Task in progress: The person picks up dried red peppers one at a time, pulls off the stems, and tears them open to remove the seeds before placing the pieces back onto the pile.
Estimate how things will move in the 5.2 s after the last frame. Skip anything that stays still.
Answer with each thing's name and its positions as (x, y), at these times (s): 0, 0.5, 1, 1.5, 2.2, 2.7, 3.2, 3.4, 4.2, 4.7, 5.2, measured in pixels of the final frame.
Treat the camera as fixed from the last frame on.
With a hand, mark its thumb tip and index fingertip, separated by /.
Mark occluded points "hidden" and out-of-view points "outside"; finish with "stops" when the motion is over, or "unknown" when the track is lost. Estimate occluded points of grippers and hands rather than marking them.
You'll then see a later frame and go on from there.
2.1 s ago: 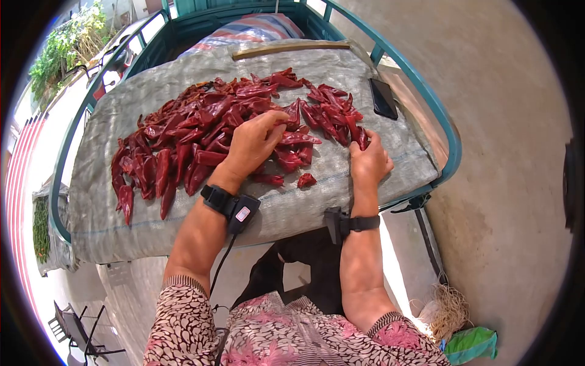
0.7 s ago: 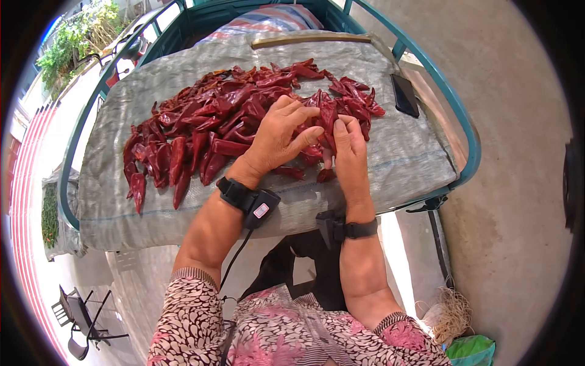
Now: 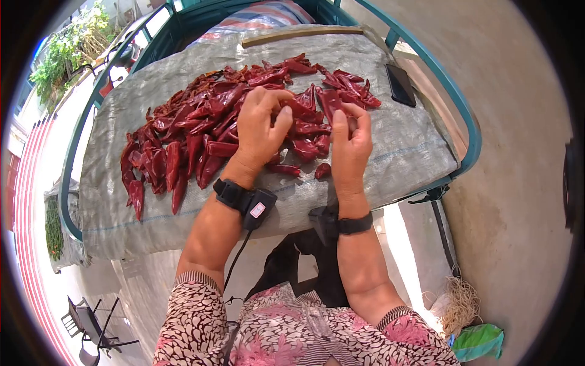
dried red pepper: (303, 111) (300, 129) (303, 137) (329, 127) (329, 132) (316, 127) hidden hidden hidden hidden hidden
left hand: (287, 106)/(288, 97) (285, 107)/(283, 103) (286, 107)/(287, 94) (309, 133)/(314, 113) (312, 132)/(315, 117) (311, 127)/(310, 112) (307, 120)/(306, 112) (303, 117)/(304, 111) (290, 105)/(288, 98) (295, 111)/(295, 106) (295, 110)/(294, 89)
right hand: (337, 112)/(341, 108) (345, 122)/(352, 110) (347, 124)/(347, 117) (359, 119)/(362, 112) (347, 133)/(347, 118) (325, 126)/(327, 107) (331, 113)/(333, 99) (330, 111)/(329, 98) (351, 105)/(355, 96) (342, 109)/(342, 97) (343, 90)/(345, 81)

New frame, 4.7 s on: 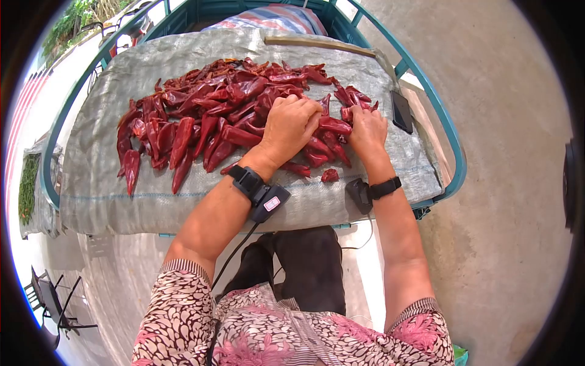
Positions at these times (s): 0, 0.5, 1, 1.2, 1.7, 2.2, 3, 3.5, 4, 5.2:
long dried red pepper: hidden (351, 99) (333, 108) (312, 82) (311, 72) (310, 70) (319, 89) (329, 109) (326, 94) hidden
left hand: (317, 115)/(318, 111) (318, 114)/(323, 96) (312, 115)/(316, 92) (313, 106)/(304, 78) (319, 114)/(317, 107) (319, 112)/(315, 109) (308, 106)/(310, 89) (314, 119)/(323, 92) (310, 107)/(308, 76) (334, 146)/(348, 123)
right hand: (351, 124)/(352, 113) (360, 107)/(362, 99) (358, 109)/(352, 115) (364, 105)/(356, 110) (346, 93)/(349, 91) (319, 86)/(316, 87) (329, 94)/(333, 90) (343, 117)/(344, 116) (365, 148)/(371, 135) (365, 130)/(373, 123)

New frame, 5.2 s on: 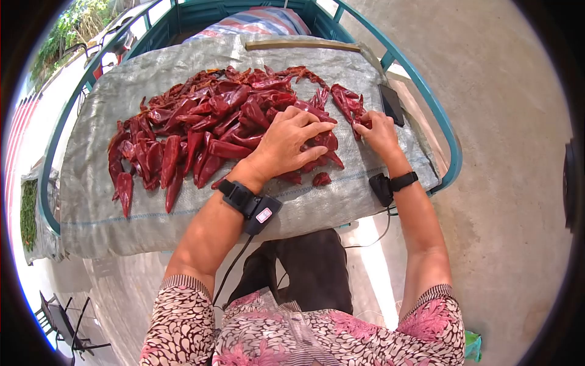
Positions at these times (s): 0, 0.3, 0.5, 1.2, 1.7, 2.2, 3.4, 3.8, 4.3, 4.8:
wrinkled dried red pepper: (346, 101) (346, 101) (346, 101) (343, 102) (343, 99) (325, 127) hidden hidden hidden hidden
broad dried red pepper: hidden hidden hidden hidden hidden (351, 105) (339, 96) (323, 121) (317, 132) (312, 133)
left hand: (322, 150)/(334, 125) (322, 154)/(327, 135) (323, 150)/(328, 128) (312, 129)/(309, 123) (314, 127)/(304, 126) (305, 123)/(312, 106) (307, 121)/(308, 103) (309, 123)/(308, 105) (313, 126)/(316, 115) (297, 112)/(298, 104)
right hand: (354, 128)/(363, 119) (351, 135)/(359, 126) (345, 128)/(354, 121) (353, 114)/(353, 110) (343, 115)/(349, 107) (344, 135)/(340, 129) (346, 96)/(339, 89) (340, 110)/(337, 100) (324, 123)/(325, 118) (347, 104)/(351, 96)

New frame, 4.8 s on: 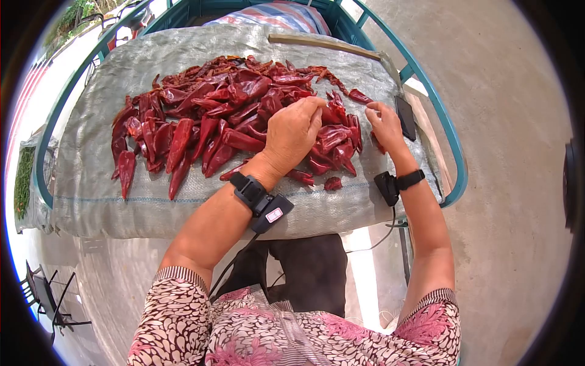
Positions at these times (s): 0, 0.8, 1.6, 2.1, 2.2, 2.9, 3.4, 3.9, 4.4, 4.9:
small dried red pepper: (359, 96) (344, 127) hidden hidden hidden hidden hidden hidden hidden hidden
small red pepper piece: (378, 143) hidden (380, 136) (367, 136) hidden hidden hidden hidden hidden hidden
tapered dried red pepper: hidden hidden hidden hidden (375, 143) (375, 139) (366, 130) (402, 144) hidden hidden
plump dried red pepper: hidden hidden hidden hidden hidden hidden hidden (348, 135) (389, 135) (394, 135)
left hand: (321, 113)/(323, 105) (334, 128)/(339, 112) (333, 138)/(333, 126) (334, 141)/(336, 127) (336, 140)/(338, 128) (335, 156)/(338, 137) (340, 155)/(338, 140) (333, 125)/(334, 107) (326, 127)/(337, 113) (327, 130)/(334, 103)
right hand: (366, 111)/(369, 104) (350, 138)/(348, 125) (378, 142)/(382, 135) (362, 148)/(366, 123) (370, 142)/(372, 119) (366, 136)/(375, 125) (362, 145)/(372, 131) (352, 148)/(353, 130) (384, 133)/(391, 131) (387, 126)/(403, 122)

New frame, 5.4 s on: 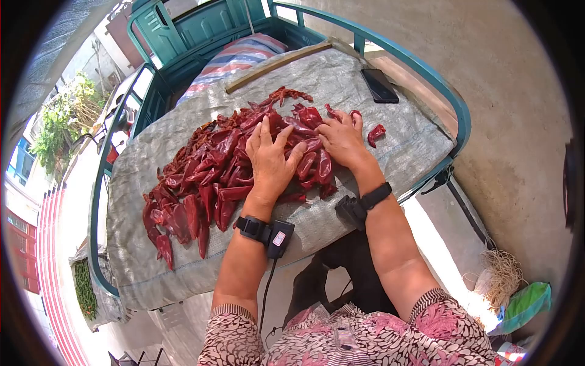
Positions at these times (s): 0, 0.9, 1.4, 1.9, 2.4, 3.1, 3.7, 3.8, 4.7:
slender dried red pepper: hidden (281, 126) (297, 133) (311, 145) (314, 121) hidden hidden hidden hidden
left hand: (302, 146)/(290, 127) (277, 139)/(258, 119) (287, 143)/(280, 129) (299, 151)/(298, 140) (309, 155)/(298, 139) (308, 153)/(307, 142) (289, 141)/(288, 128) (293, 142)/(291, 126) (312, 156)/(306, 148)
right hand: (318, 135)/(318, 132) (308, 134)/(308, 124) (318, 122)/(314, 121) (320, 125)/(324, 131) (330, 118)/(332, 114) (321, 123)/(320, 117) (338, 116)/(349, 105) (324, 122)/(329, 110) (318, 127)/(318, 123)

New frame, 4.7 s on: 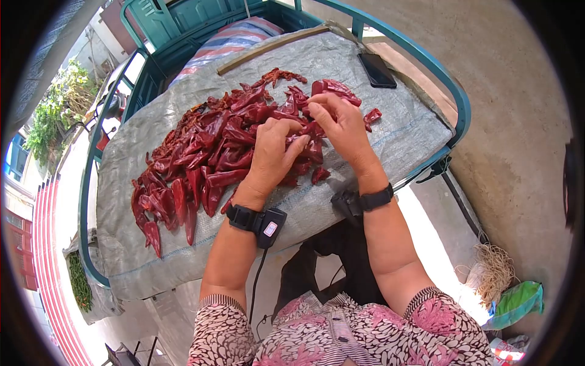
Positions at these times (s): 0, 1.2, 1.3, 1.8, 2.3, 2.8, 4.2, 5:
large curved dried red pepper: hidden (305, 120) (303, 118) (281, 98) (299, 103) (339, 96) (350, 100) (350, 100)
left hand: (305, 139)/(298, 129) (301, 132)/(293, 114) (302, 133)/(294, 114) (271, 120)/(264, 101) (283, 122)/(278, 108) (297, 143)/(291, 127) (294, 135)/(293, 129) (297, 146)/(286, 140)
right hand: (312, 108)/(312, 104) (326, 107)/(321, 100) (327, 104)/(321, 97) (334, 97)/(332, 88) (311, 104)/(315, 91) (355, 91)/(354, 89) (315, 149)/(312, 128) (319, 114)/(322, 105)

